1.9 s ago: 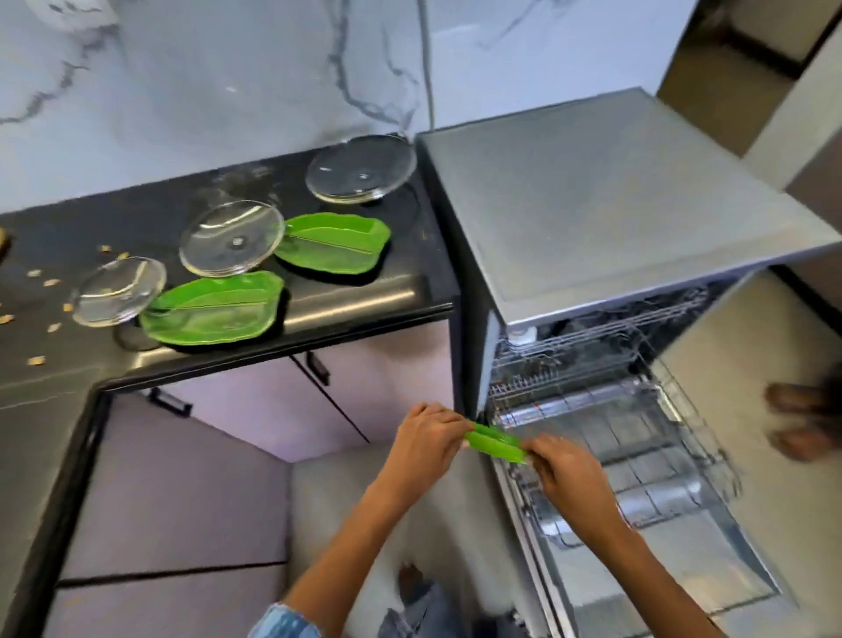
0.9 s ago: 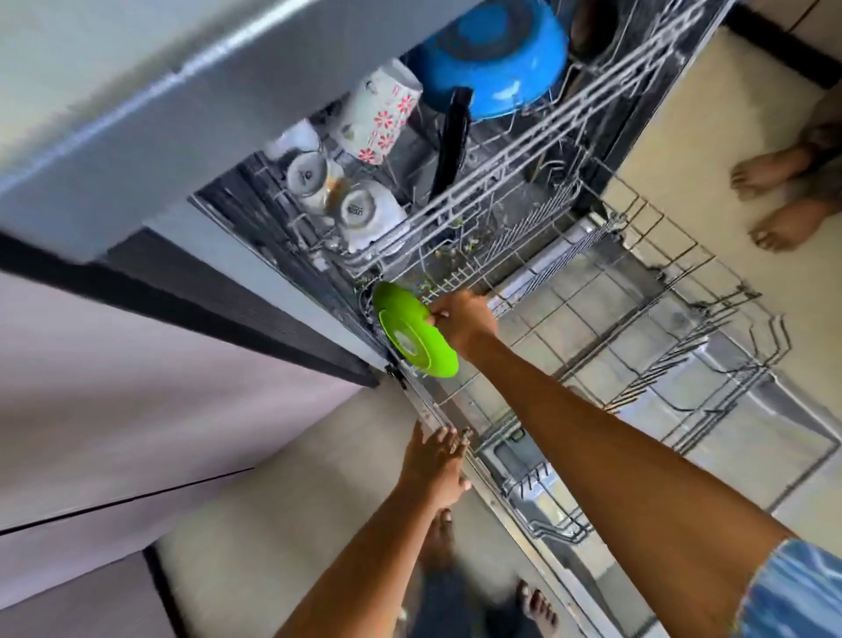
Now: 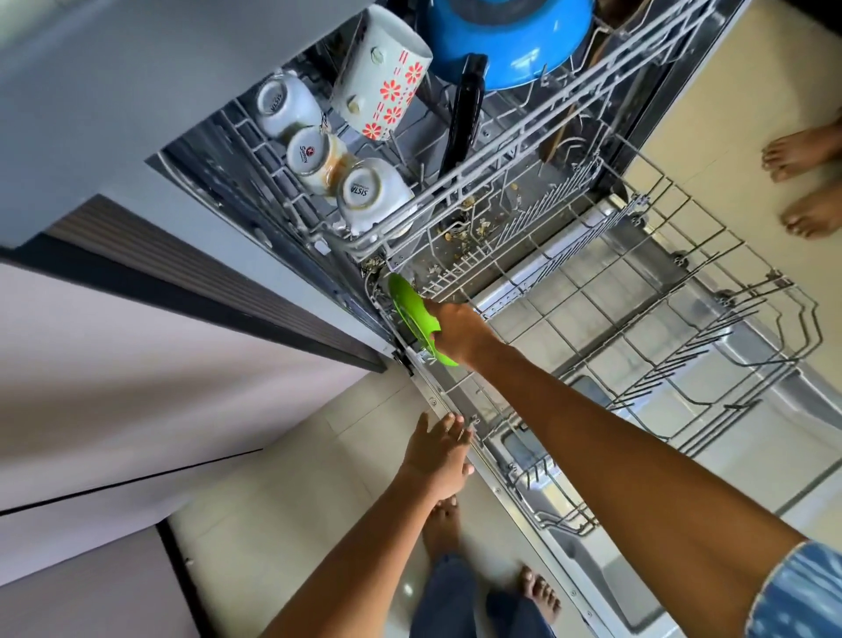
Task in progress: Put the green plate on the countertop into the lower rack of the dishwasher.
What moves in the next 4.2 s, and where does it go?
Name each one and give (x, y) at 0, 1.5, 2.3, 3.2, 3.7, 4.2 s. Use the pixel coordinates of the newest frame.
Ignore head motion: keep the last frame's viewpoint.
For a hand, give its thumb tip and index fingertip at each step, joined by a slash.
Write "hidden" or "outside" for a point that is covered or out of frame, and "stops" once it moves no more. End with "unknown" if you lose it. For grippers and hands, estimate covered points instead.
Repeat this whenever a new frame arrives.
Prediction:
green leaf-shaped plate: hidden hidden hidden hidden (569, 372) (478, 326)

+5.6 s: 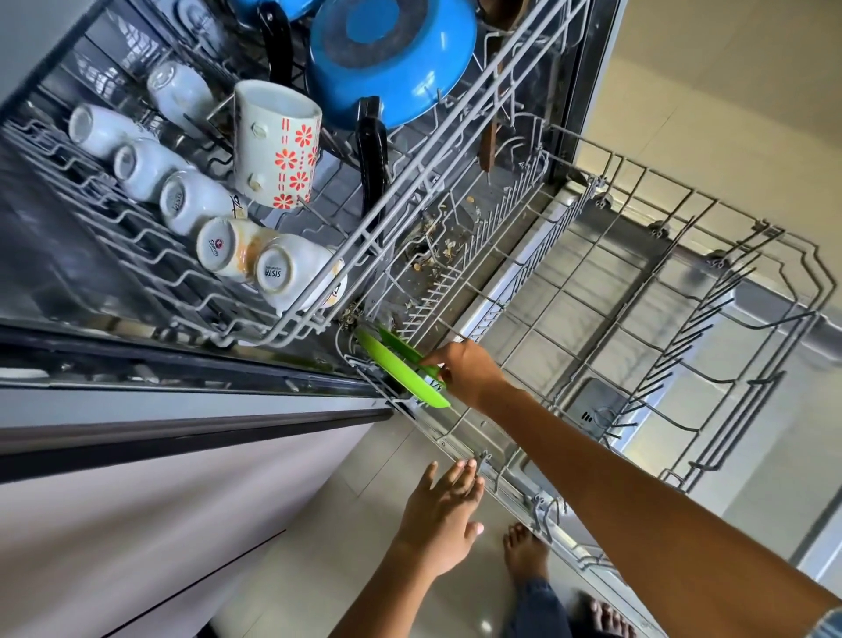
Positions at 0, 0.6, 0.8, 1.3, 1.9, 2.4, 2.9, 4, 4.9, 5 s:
green leaf-shaped plate: outside outside outside outside outside outside outside (563, 438) (449, 330) (443, 331)
left hand: (479, 512)/(479, 467) (478, 543)/(476, 502) (479, 511)/(481, 465) (444, 537)/(434, 471) unknown
right hand: (441, 373)/(421, 360) (429, 371)/(412, 359) (457, 360)/(429, 351) (488, 446)/(453, 434) unknown

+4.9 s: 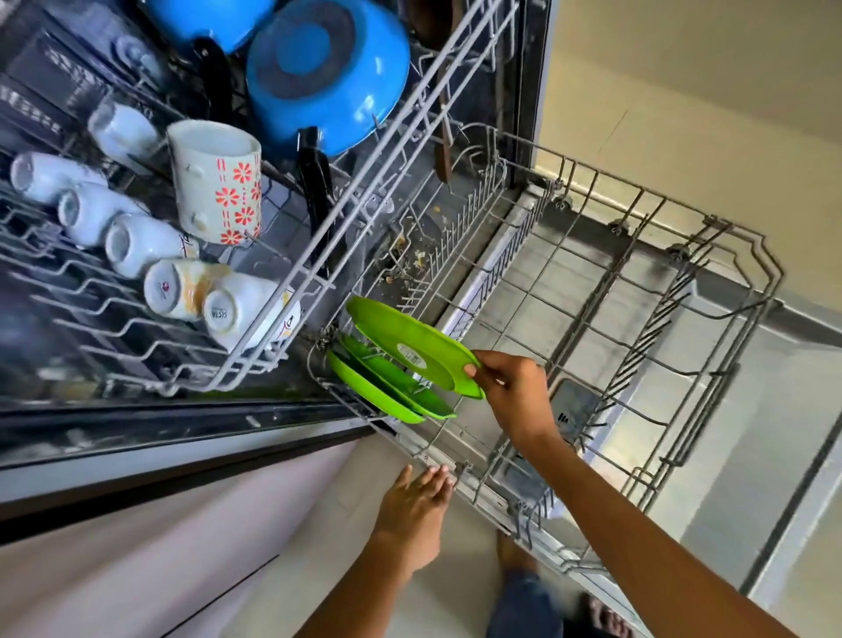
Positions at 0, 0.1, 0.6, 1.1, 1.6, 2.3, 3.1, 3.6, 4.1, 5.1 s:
green leaf-shaped plate: (414, 347) (408, 348) (404, 361) stops
green leaf-shaped plate: hidden hidden hidden hidden hidden hidden hidden hidden (511, 357) (425, 343)
right hand: (467, 364)/(461, 359) (461, 368)/(455, 362) (457, 396)/(440, 388) (493, 411)/(469, 390) unknown

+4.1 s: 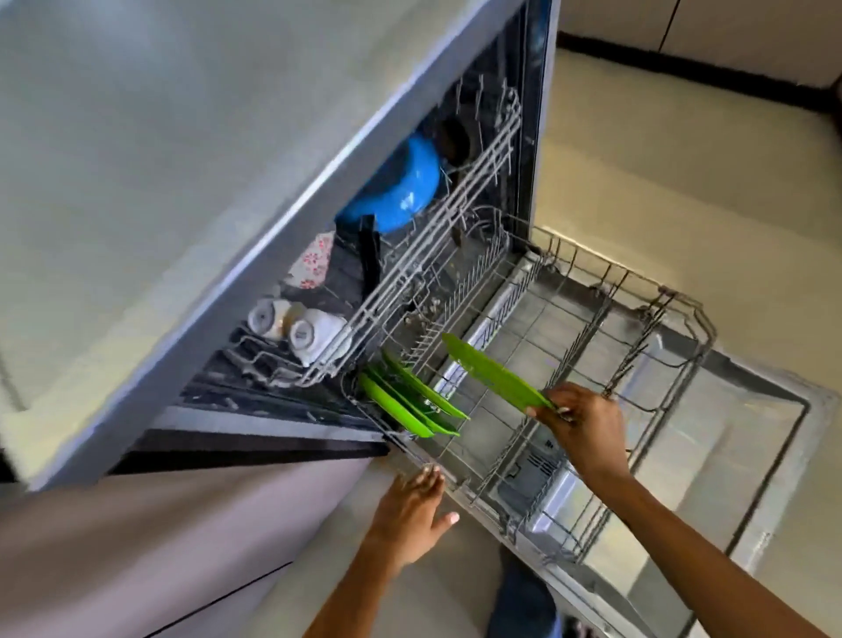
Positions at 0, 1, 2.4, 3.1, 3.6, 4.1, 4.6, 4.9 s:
green leaf-shaped plate: (500, 379) (438, 368) (430, 369) stops
right hand: (528, 411)/(533, 406) (471, 402)/(463, 396) unknown

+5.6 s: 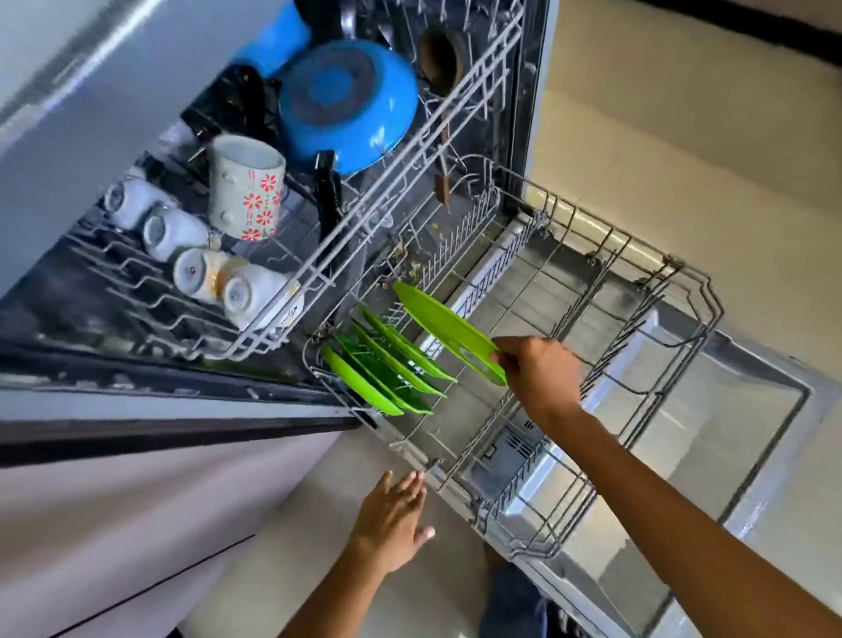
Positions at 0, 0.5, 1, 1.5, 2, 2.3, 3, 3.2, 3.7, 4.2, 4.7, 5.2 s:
green leaf-shaped plate: (451, 333) (409, 308) (414, 318) (402, 311) (408, 317) (402, 318) (417, 329) stops
left hand: (435, 516)/(429, 468) (435, 505)/(432, 462) (432, 501)/(433, 461) (429, 495)/(432, 459) (432, 493)/(430, 461) (431, 494)/(430, 462) (354, 521)/(365, 481) unknown
right hand: (494, 349)/(489, 344) (441, 306)/(444, 307) (455, 330)/(444, 319) (446, 323)/(432, 311) (450, 310)/(436, 304) (430, 336)/(419, 322) (415, 453)/(389, 446) unknown

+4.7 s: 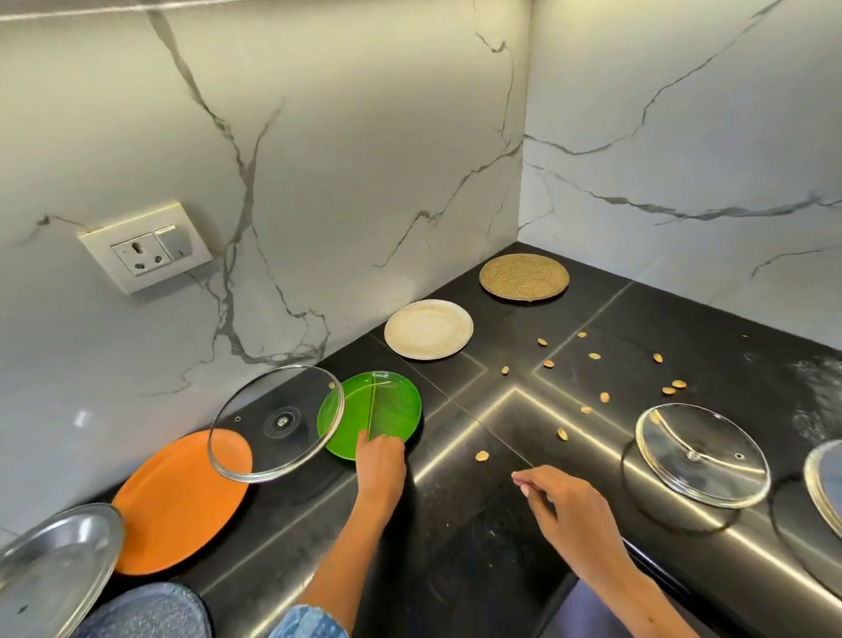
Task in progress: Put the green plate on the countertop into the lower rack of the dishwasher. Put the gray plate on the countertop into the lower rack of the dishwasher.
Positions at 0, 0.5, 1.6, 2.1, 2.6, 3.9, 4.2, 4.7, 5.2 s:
round green leaf-pattern plate: (370, 413) (505, 538) hidden hidden outside outside outside outside hidden
left hand: (388, 449)/(397, 457) (497, 574)/(491, 589) outside outside outside outside outside unknown
right hand: (522, 497)/(512, 483) (624, 596)/(611, 559) unknown

